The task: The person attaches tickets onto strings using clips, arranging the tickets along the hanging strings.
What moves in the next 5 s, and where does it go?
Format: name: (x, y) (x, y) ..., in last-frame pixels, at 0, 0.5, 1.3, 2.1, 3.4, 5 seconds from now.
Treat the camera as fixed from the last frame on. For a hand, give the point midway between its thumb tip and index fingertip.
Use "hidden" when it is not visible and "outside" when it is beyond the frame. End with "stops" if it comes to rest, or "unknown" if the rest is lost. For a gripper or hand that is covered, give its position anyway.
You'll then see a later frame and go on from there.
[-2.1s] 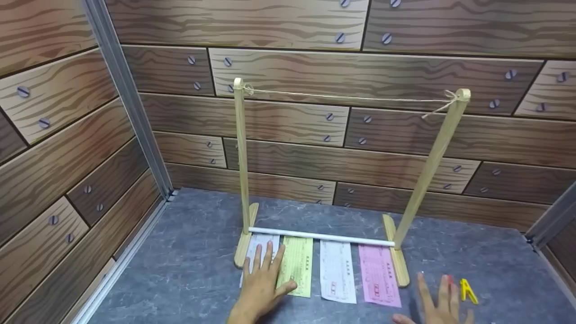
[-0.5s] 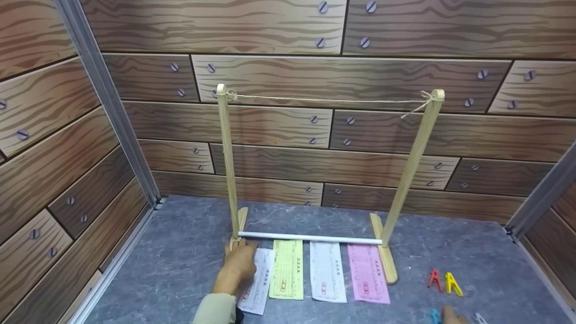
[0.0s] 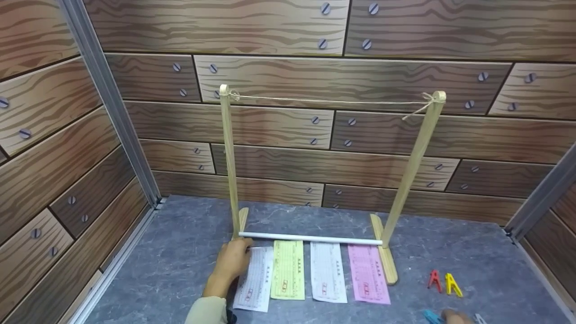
white paper ticket: (255, 279) (258, 276) (258, 267) (260, 251) (260, 212) hidden
blue clip: (428, 316) (421, 314) (416, 302) (405, 271) (391, 237) (376, 186)
left hand: (261, 252) (263, 248) (263, 237) (262, 224) (262, 185) unknown

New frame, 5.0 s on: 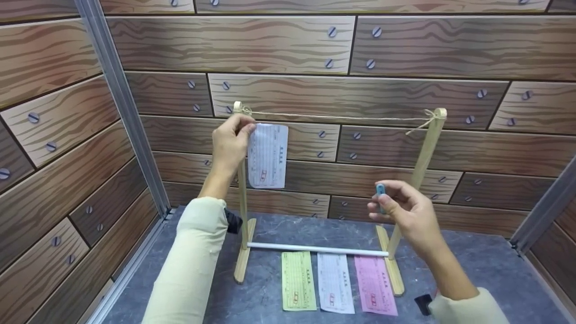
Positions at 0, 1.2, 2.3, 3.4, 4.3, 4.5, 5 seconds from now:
blue clip: (382, 198) (364, 175) (263, 104) (261, 112) stops
right hand: (383, 196) (362, 170) (273, 105) (292, 115) (374, 196) (388, 216) (421, 252)

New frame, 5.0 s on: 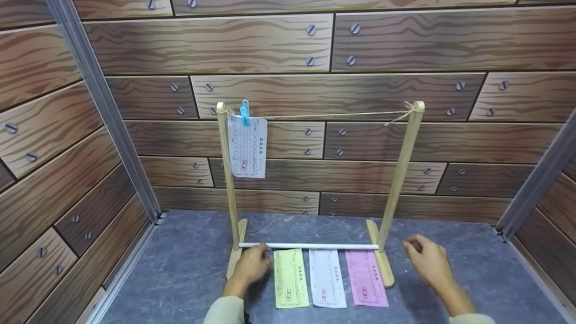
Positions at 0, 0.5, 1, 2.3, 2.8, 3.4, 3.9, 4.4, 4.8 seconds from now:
green paper ticket: (291, 278) (291, 282) (287, 289) (279, 291) (283, 294) (286, 288) (289, 267) (290, 232) (292, 215)
red clip: (430, 279) (430, 276) (425, 280) (396, 260) (396, 253) (392, 242) (389, 229) (383, 214) (378, 203)
left hand: (280, 256) (288, 268) (285, 269) (280, 268) (282, 266) (285, 257) (287, 236) (288, 205) (289, 188)
right hand: (409, 243) (426, 282) (430, 289) (405, 255) (402, 248) (396, 239) (394, 227) (388, 212) (383, 202)

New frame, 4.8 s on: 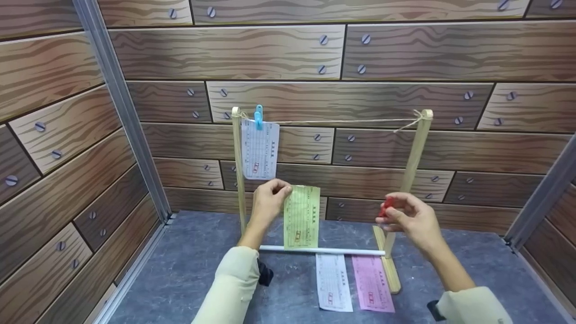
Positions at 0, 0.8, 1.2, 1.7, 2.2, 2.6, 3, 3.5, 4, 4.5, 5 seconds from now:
green paper ticket: (301, 217) (309, 175) (312, 158) (309, 155) (310, 154) (307, 154) (310, 158) (309, 163) (298, 168) (310, 168) (303, 158)
red clip: (386, 207) (385, 193) (384, 190) (383, 181) (360, 143) (337, 125) (317, 118) (304, 126) (305, 132) (302, 126) (302, 126)
left hand: (299, 191) (305, 147) (302, 126) (301, 129) (302, 131) (302, 133) (302, 135) (301, 135) (302, 140) (303, 135) (296, 150)
right hand: (391, 207) (389, 193) (388, 191) (387, 182) (362, 147) (341, 124) (322, 116) (308, 122) (309, 132) (335, 132) (377, 146)

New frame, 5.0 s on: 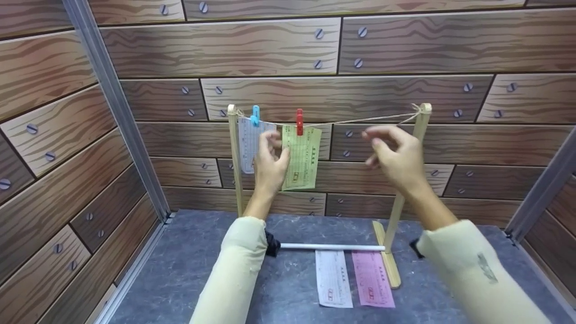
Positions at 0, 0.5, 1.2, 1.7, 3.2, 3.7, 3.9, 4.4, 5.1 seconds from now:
white paper ticket: (334, 279) (334, 279) (334, 279) (334, 281) (334, 291) (333, 281) (330, 271) (326, 252) (337, 224)
yellow clip: hidden (453, 286) (453, 286) (454, 285) (436, 272) (430, 264) (429, 256) (433, 233) (434, 208)
left hand: (293, 147) (300, 186) (311, 250) (324, 274) (321, 265) (324, 254) (323, 247) (324, 231) (331, 202)
right hand: (375, 142) (417, 192) (457, 271) (457, 297) (441, 267) (435, 259) (432, 254) (435, 230) (435, 209)

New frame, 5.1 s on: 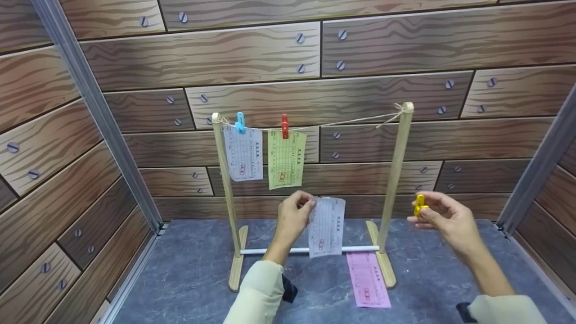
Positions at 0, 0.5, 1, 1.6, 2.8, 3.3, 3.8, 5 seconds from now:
white paper ticket: (327, 227) (331, 201) (338, 169) (338, 159) (340, 163) (334, 164) (329, 170) (329, 168)
yellow clip: (419, 206) (412, 187) (406, 171) (407, 168) (370, 122) (332, 122) (329, 131) (324, 129)
left hand: (322, 204) (326, 177) (326, 135) (326, 133) (327, 140) (328, 141) (329, 143) (324, 139)
right hand: (423, 206) (415, 189) (408, 173) (409, 171) (376, 121) (341, 121) (336, 130) (330, 131)

